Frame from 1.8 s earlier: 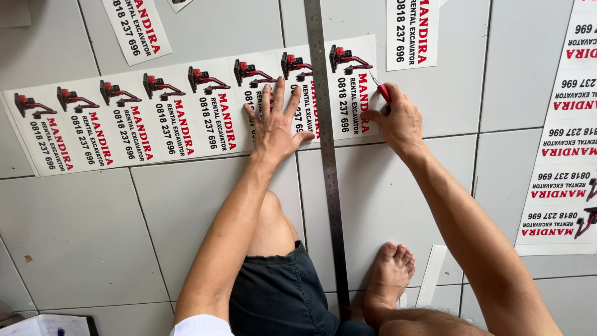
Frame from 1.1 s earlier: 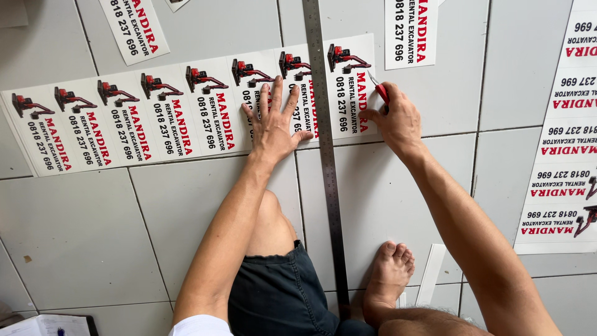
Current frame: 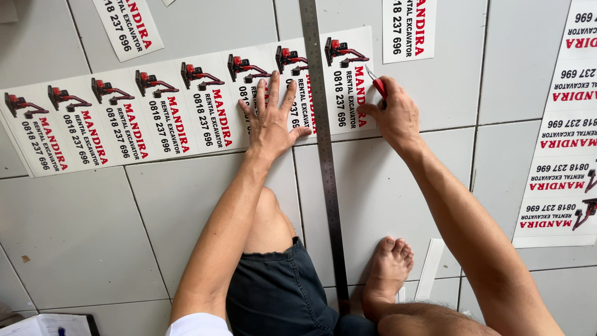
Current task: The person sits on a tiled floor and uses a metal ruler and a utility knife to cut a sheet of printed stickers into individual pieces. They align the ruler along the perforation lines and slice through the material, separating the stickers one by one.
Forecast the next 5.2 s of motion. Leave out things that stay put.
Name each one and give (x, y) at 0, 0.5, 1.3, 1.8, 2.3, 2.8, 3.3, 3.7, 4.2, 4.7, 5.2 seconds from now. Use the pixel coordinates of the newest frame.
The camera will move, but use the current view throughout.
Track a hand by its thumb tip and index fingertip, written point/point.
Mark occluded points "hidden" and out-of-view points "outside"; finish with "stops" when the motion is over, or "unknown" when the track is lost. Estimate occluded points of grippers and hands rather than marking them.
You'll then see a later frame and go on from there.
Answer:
red utility knife: (378, 84) (377, 84) (378, 84) (377, 84) (377, 84) (335, 51) (320, 56) (329, 145) (361, 142) (428, 37) (395, 120)
long strip of printed stickers: (188, 106) (188, 107) (188, 106) (188, 105) (188, 105) (189, 104) (190, 102) (181, 105) (166, 109) (162, 109) (173, 109)
right hand: (356, 107)/(378, 83) (356, 105)/(379, 82) (356, 106)/(378, 83) (357, 105)/(378, 83) (359, 107)/(378, 84) (333, 72)/(344, 30) (316, 77)/(323, 44) (328, 150)/(334, 122) (354, 153)/(366, 124) (425, 33)/(426, 5) (385, 126)/(388, 100)

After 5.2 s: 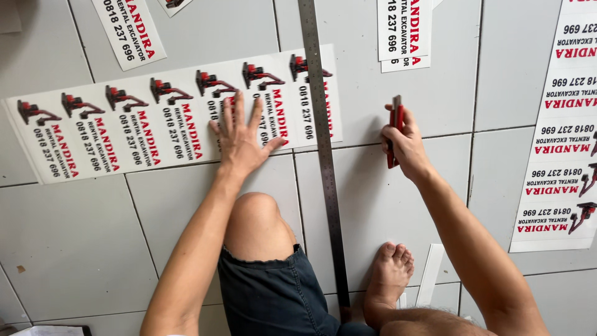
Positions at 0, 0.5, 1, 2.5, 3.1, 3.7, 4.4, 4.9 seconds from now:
red utility knife: (396, 126) (378, 98) stops
long strip of printed stickers: (177, 117) (206, 109) stops
left hand: (285, 142)/(261, 100) (312, 139)/(293, 90) (312, 141)/(293, 90) (312, 140)/(294, 90) (313, 139)/(293, 89) (313, 140)/(294, 89) (317, 136)/(291, 88) (325, 141)/(312, 67)
right hand: (386, 132)/(388, 107) (352, 120)/(370, 94) (353, 120)/(367, 94) (353, 119)/(367, 94) (353, 118)/(368, 92) (353, 118)/(367, 93) (352, 118)/(367, 93) (356, 122)/(366, 96)

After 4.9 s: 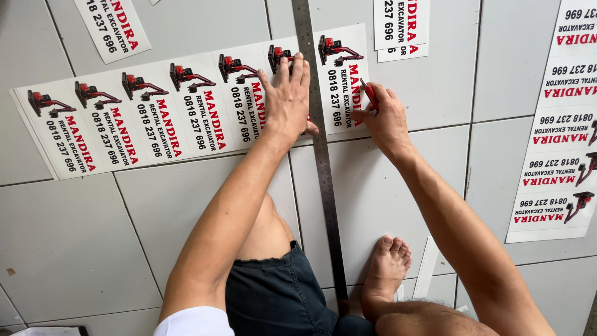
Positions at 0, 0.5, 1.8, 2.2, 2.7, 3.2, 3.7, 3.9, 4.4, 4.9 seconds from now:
red utility knife: (370, 94) (340, 56) (330, 167) (357, 145) (421, 40) (397, 107) (372, 89) stops
long strip of printed stickers: (194, 105) (194, 105) (171, 113) (168, 115) (168, 114) (194, 104) (220, 100) stops
left hand: (320, 136)/(306, 59) (316, 133)/(306, 60) (319, 138)/(307, 62) (316, 141)/(306, 63) (316, 137)/(304, 70) (288, 126)/(263, 87) (304, 126)/(282, 84) stops
right hand: (352, 116)/(362, 89) (335, 73)/(342, 48) (329, 178)/(331, 153) (349, 158)/(360, 129) (414, 40)/(424, 8) (385, 106)/(391, 91) (351, 112)/(368, 83) stops

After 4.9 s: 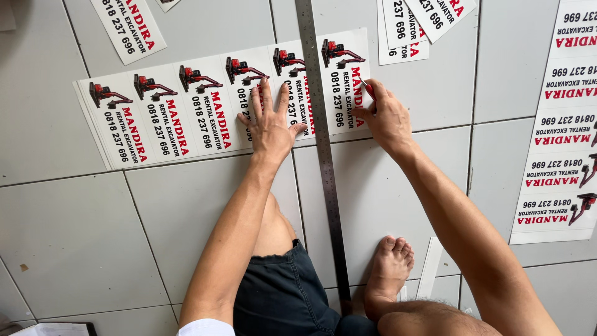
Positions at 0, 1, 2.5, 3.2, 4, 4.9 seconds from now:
red utility knife: (370, 92) (368, 90) (368, 90) (368, 90) (329, 57) (328, 146)
long strip of printed stickers: (227, 101) (226, 101) (225, 100) (225, 99) (228, 100) (202, 108)
left hand: (307, 126)/(286, 85) (307, 126)/(286, 85) (306, 126)/(286, 85) (323, 136)/(309, 66) stops
right hand: (350, 111)/(367, 82) (350, 111)/(366, 81) (351, 111)/(366, 82) (355, 111)/(364, 87) (329, 80)/(329, 43) (330, 159)/(331, 129)

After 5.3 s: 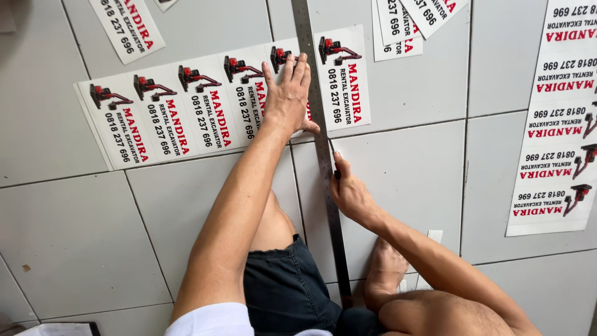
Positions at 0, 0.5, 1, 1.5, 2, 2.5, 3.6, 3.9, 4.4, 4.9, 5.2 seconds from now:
red utility knife: (336, 163) (374, 60) (397, 106) (382, 91) (381, 88) (373, 92) stops
long strip of printed stickers: (200, 106) (198, 108) (197, 106) (233, 101) (249, 96) stops
single Mandira excavator sticker: (342, 77) (348, 35) (379, 5) stops
left hand: (321, 134)/(308, 64) (322, 134)/(307, 69) (293, 123)/(266, 80) (307, 130)/(281, 83) (313, 132)/(294, 83) (311, 132)/(291, 82) (310, 133)/(292, 83) (309, 133)/(292, 82) (310, 134)/(292, 83) (309, 134)/(292, 83) (316, 125)/(291, 74)
right hand: (335, 180)/(337, 153) (367, 62)/(388, 36) (397, 95)/(393, 84) (355, 111)/(374, 87) (355, 110)/(370, 86) (350, 111)/(365, 87) stops

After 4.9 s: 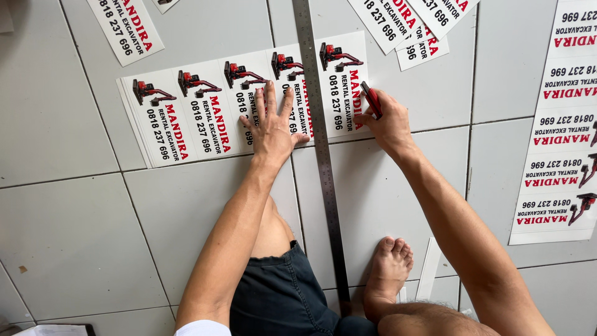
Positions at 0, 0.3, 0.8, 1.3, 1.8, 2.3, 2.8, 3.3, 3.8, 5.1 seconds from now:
red utility knife: (371, 99) (371, 99) (377, 92) (322, 60) (316, 77) (335, 174) (364, 110) (420, 80) (394, 115) (373, 100)
long strip of printed stickers: (245, 101) (244, 100) (245, 101) (246, 102) (247, 102) (217, 109) (217, 112) (217, 111) (257, 102) (268, 99)
single Mandira excavator sticker: hidden hidden hidden hidden hidden (344, 86) (342, 73) (396, 17) stops
left hand: (309, 140)/(291, 89) (316, 132)/(290, 79) (319, 141)/(309, 74) (316, 138)/(310, 71) (316, 137)/(311, 71) (319, 141)/(310, 71) (318, 142)/(308, 75) (297, 141)/(275, 86) (306, 137)/(281, 91) unknown
right hand: (352, 116)/(363, 93) (352, 117)/(363, 93) (355, 114)/(378, 88) (323, 81)/(325, 46) (316, 95)/(321, 61) (332, 186)/(336, 160) (357, 105)/(373, 77) (411, 80)/(415, 57) (362, 133)/(384, 102) (351, 122)/(368, 90)

